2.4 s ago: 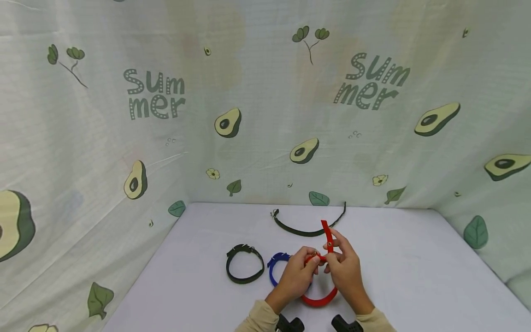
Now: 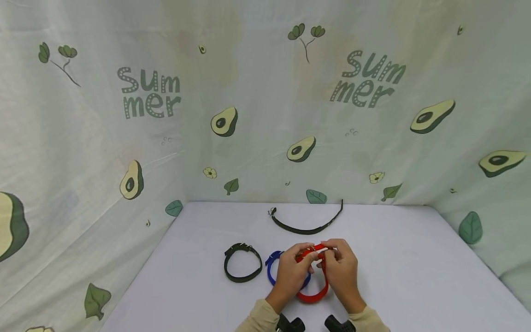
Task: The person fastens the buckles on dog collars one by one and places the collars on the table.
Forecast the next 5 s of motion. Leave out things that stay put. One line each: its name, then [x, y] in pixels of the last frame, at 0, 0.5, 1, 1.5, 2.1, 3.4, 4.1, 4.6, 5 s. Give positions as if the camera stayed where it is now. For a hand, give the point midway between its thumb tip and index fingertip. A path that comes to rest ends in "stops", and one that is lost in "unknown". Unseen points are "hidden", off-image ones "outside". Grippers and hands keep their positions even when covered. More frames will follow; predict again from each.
left hand: [320, 254] [315, 251] [314, 251] [314, 253] [311, 251] [304, 250] [309, 253] stops
right hand: [329, 250] [328, 246] [327, 248] [326, 252] [323, 249] [312, 249] [309, 253] [312, 259] [313, 257]

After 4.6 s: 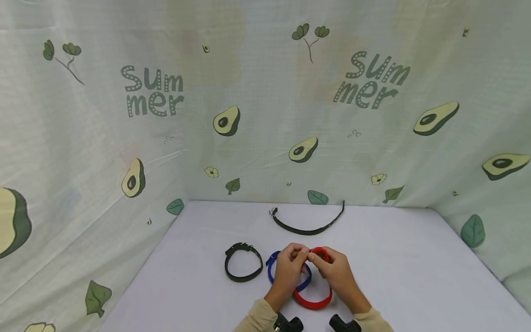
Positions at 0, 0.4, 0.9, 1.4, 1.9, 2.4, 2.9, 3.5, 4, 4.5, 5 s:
left hand: [311, 254] [311, 254] [310, 254] [305, 251] [300, 249] [300, 247] [304, 246] [315, 255] [317, 253] stops
right hand: [313, 260] [314, 258] [314, 257] [316, 254] [317, 253] [318, 251] [320, 252] [322, 249] [325, 247] [328, 245] [329, 242]

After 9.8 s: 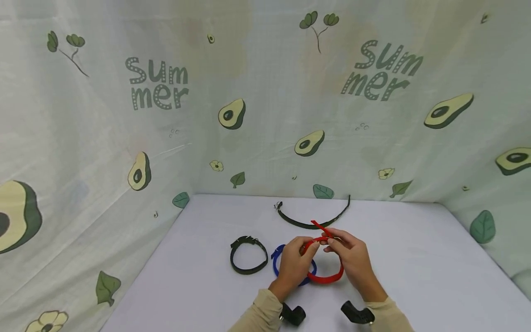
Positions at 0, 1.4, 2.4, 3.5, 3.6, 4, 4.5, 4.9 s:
red dog collar: [324, 258] [318, 275] [317, 276] [315, 275] [315, 275] [315, 272] [317, 269] [315, 266]
left hand: [320, 245] [321, 256] [318, 256] [317, 254] [318, 253] [320, 250] [320, 246] [317, 244]
right hand: [329, 237] [328, 242] [329, 249] [328, 252] [328, 252] [326, 250] [329, 244] [323, 250]

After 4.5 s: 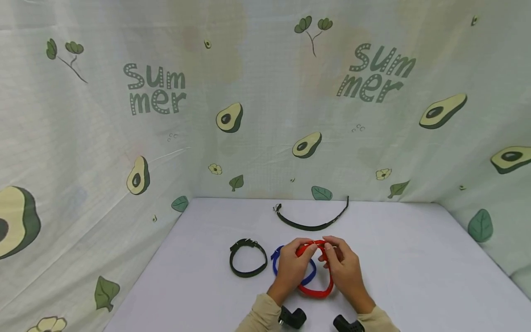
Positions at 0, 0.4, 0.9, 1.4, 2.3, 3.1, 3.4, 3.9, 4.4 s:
red dog collar: [315, 269] [314, 266] [315, 270] [321, 268] [320, 260] [323, 257] [328, 256] [336, 258] [339, 260]
left hand: [318, 247] [314, 245] [316, 247] [317, 247] [308, 245] [309, 244] [313, 245] [320, 253] [323, 257]
right hand: [326, 244] [321, 251] [321, 251] [329, 248] [339, 251] [343, 259] [349, 257] [355, 256] [359, 257]

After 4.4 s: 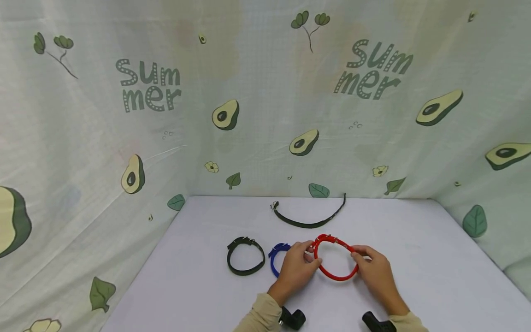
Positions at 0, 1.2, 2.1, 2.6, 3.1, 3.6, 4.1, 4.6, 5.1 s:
left hand: [321, 254] [324, 265] [317, 255] [298, 240] [290, 236] [282, 227] [283, 219] [286, 223] [287, 225]
right hand: [356, 254] [360, 258] [361, 251] [346, 232] [339, 222] [340, 215] [335, 216] [333, 219] [337, 222]

